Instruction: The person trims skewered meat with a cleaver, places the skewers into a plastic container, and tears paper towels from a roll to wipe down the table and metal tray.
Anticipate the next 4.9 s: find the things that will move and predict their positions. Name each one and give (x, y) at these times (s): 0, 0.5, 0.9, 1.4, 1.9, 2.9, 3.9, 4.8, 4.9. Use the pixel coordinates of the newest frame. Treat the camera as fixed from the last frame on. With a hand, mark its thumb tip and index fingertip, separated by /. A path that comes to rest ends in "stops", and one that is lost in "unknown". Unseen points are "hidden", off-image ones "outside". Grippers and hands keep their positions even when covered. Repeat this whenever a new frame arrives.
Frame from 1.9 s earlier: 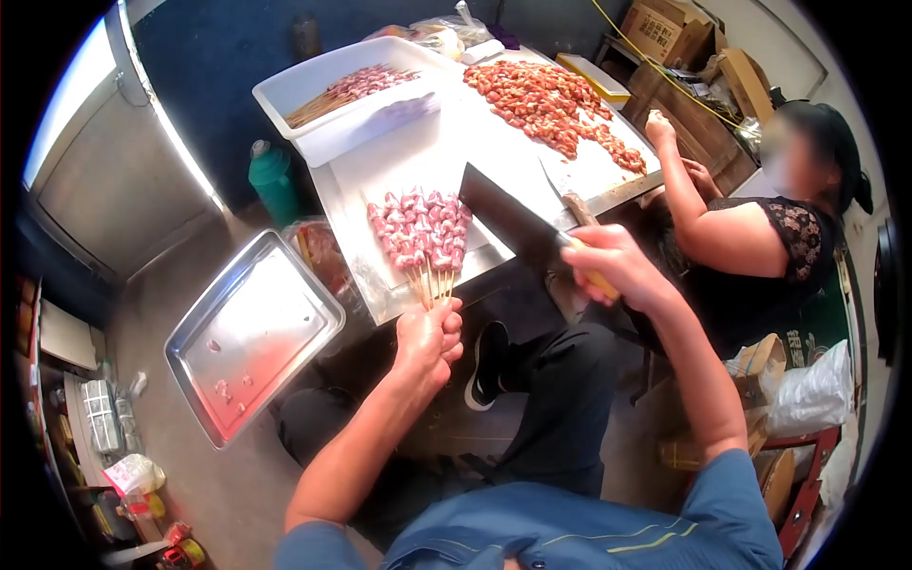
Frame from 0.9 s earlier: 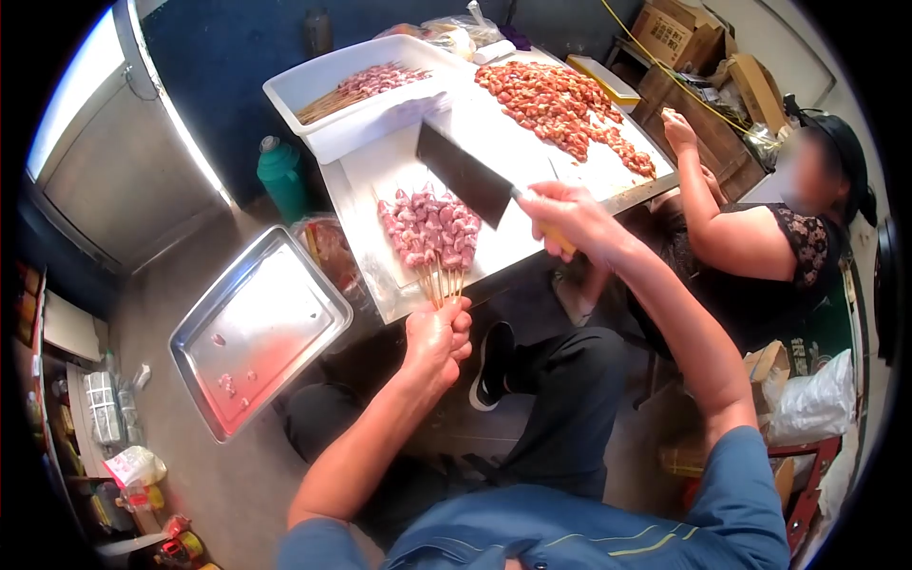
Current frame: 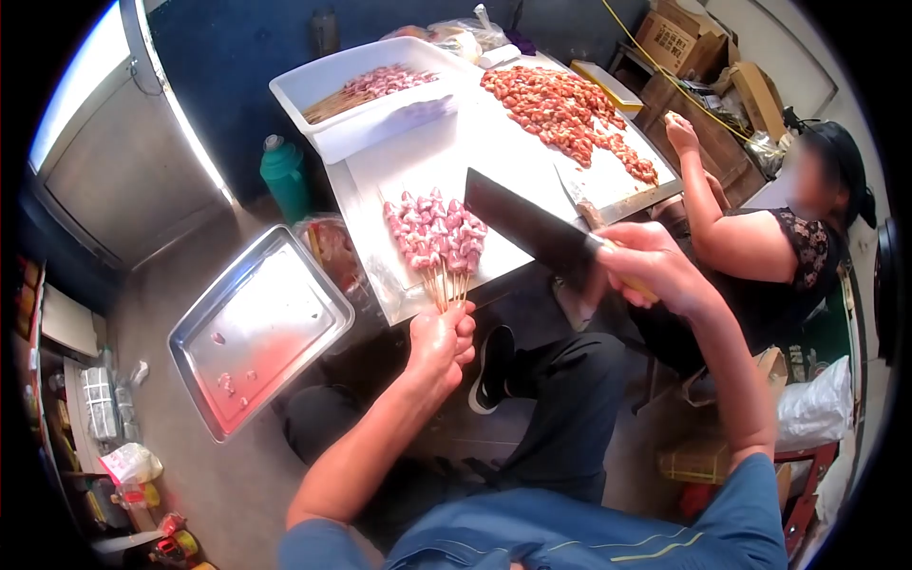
cleaver with yellow wooden handle: (539, 231) (540, 258) (457, 213) (470, 180) (494, 188) (510, 228) (419, 203) (451, 213) (418, 196)
left hand: (460, 303)/(468, 307) (462, 303)/(468, 307) (441, 291)/(468, 306) (449, 299)/(469, 307) stops
right hand: (603, 248)/(591, 252) (599, 278)/(597, 289) (517, 232)/(518, 236) (535, 211)/(529, 218) (562, 221)/(551, 222) (571, 238)/(570, 252) (486, 216)/(488, 224) (529, 229)/(522, 239) (501, 222)/(492, 221)

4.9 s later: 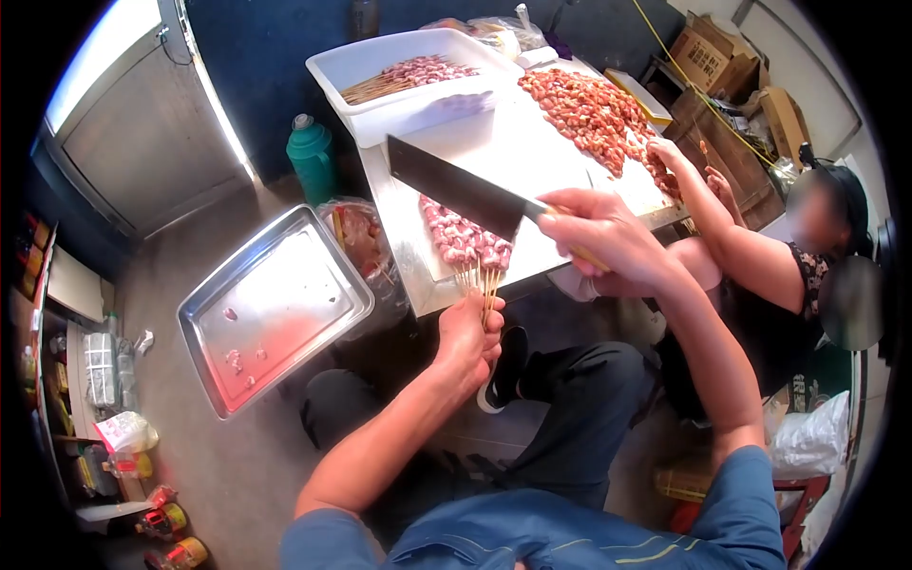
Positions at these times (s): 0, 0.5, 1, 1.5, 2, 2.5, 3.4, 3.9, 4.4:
cleaver with yellow wooden handle: (465, 190) (516, 221) (533, 254) (521, 250) (497, 246) (475, 235) (553, 277) (548, 281) (551, 274)
right hand: (547, 225)/(535, 222) (593, 251)/(581, 254) (605, 272)/(601, 283) (591, 279)/(577, 273) (574, 276)/(563, 273) (559, 276)/(546, 270) (620, 312)/(608, 300) (610, 329)/(599, 316) (612, 316)/(600, 312)

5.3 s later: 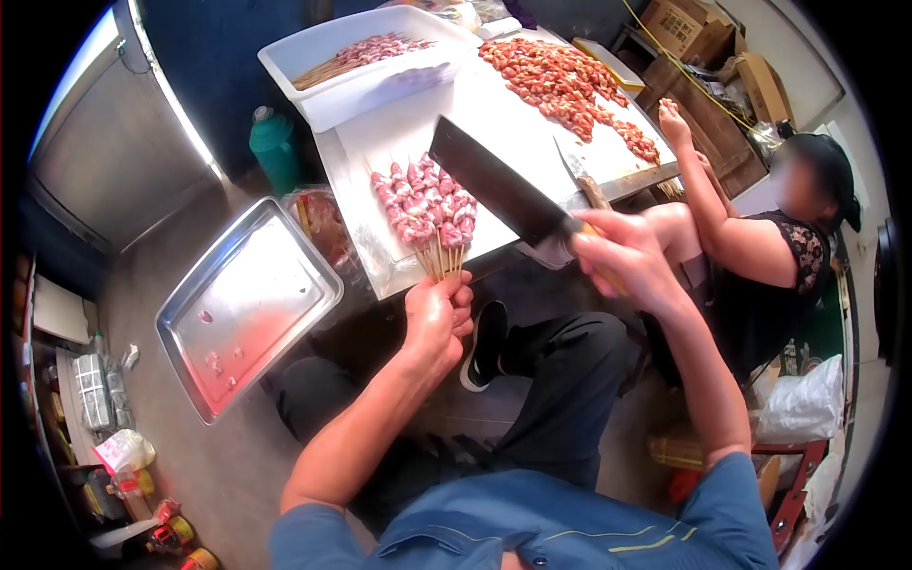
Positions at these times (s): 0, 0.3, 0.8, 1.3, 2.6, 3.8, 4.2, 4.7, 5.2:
bunch of meat skewers: (426, 211) (426, 212) (425, 213) (424, 218) (430, 209) outside (373, 32) (378, 46) hidden
cleaver with yellow wooden handle: (507, 188) (533, 234) (490, 211) (476, 207) (536, 216) (543, 213) (543, 192) (538, 193) (540, 209)
right hand: (581, 242)/(566, 233) (595, 273)/(588, 275) (560, 254)/(554, 261) (557, 257)/(544, 253) (592, 256)/(595, 275) (588, 278)/(566, 271) (586, 263)/(561, 255) stops

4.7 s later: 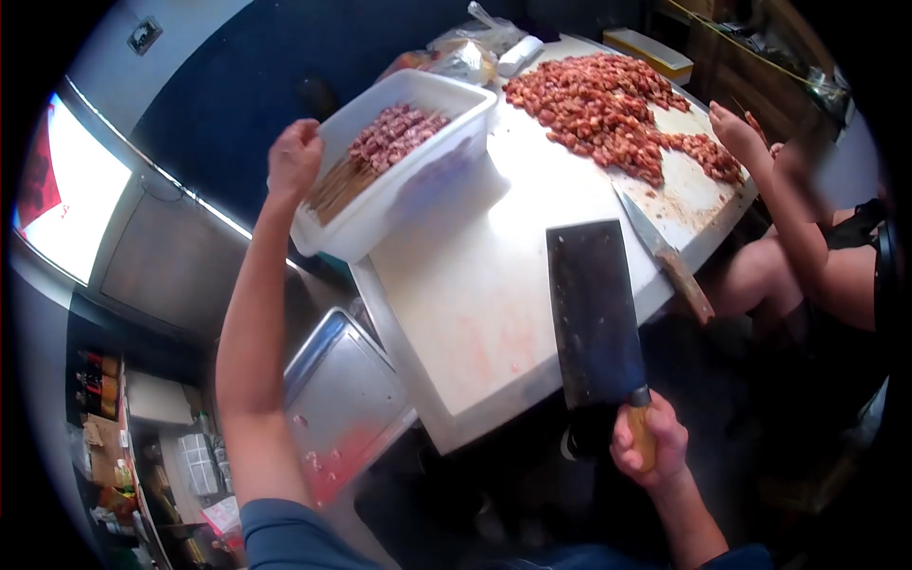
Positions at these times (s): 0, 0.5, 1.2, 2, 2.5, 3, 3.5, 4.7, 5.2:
cleaver with yellow wooden handle: (598, 325) (606, 325) (600, 282) (597, 290) (594, 285) (587, 247) stops
left hand: (316, 139)/(316, 127) (319, 399)/(321, 389) (353, 434)/(359, 427) (347, 414)/(352, 405) (351, 412)/(357, 403) (362, 402)/(371, 395) (340, 412)/(344, 403) (389, 282)/(386, 269) (387, 286)/(387, 265)
right hand: (654, 410)/(626, 394) (659, 405)/(633, 394) (638, 333)/(622, 346) (674, 361)/(632, 368) (656, 376)/(643, 353) (694, 342)/(673, 338) (610, 446)/(599, 441) (521, 64)/(516, 58) (497, 66)/(493, 57)

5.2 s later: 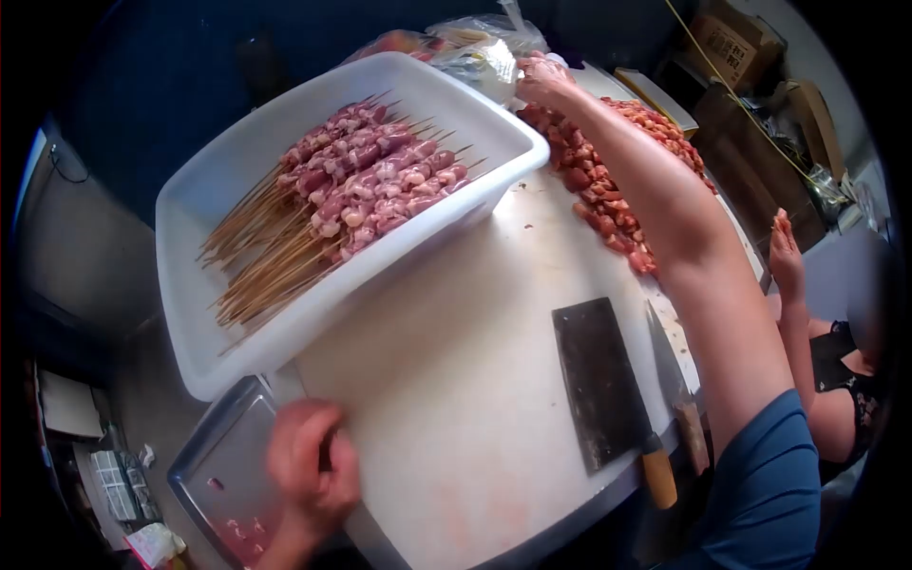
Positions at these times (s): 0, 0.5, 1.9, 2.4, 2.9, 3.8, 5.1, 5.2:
white paper towel roll: (547, 66) (556, 65) outside outside outside outside outside outside
left hand: (333, 436)/(333, 413) (333, 433)/(341, 413) outside outside outside outside outside outside
right hand: (520, 83)/(515, 69) (537, 84)/(539, 75) outside outside outside outside outside outside

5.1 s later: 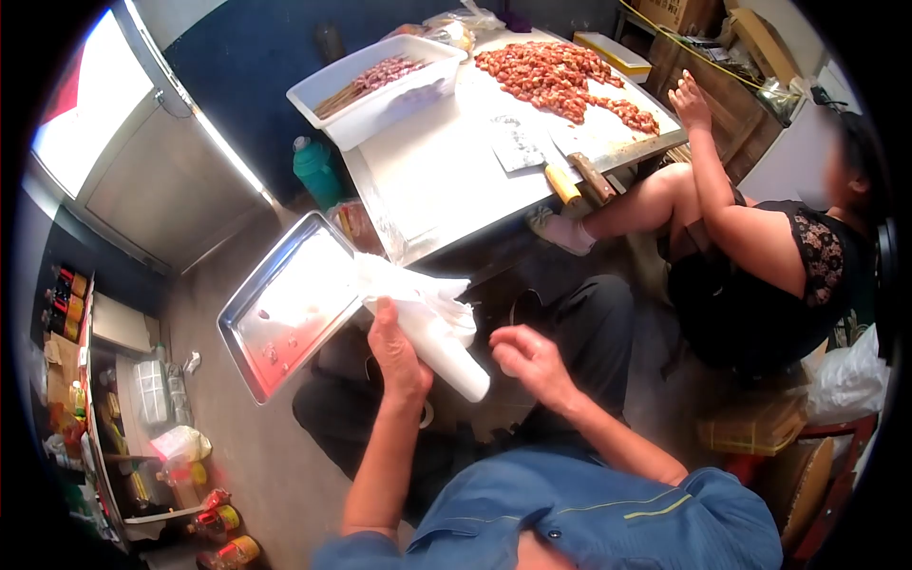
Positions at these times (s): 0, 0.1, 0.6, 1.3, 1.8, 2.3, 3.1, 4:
white paper towel roll: (439, 351) (450, 351) (511, 234) (466, 100) stops
white paper towel sheet: (425, 295) (430, 293) (391, 289) (386, 279) (439, 303) (503, 241) (475, 157) (461, 163)
left hand: (383, 299)/(408, 287) (394, 302)/(416, 288) (375, 294)/(379, 281) (372, 292)/(367, 272) (424, 287)/(418, 269) (418, 258)/(410, 237) (304, 303)/(299, 300) (307, 344)/(306, 339)
right hand: (496, 354)/(493, 338) (480, 379)/(475, 354) (517, 255)/(510, 262) (460, 94)/(467, 101) (448, 313)/(439, 260) (512, 225)/(510, 209) (476, 178)/(482, 176) (469, 185)/(475, 187)

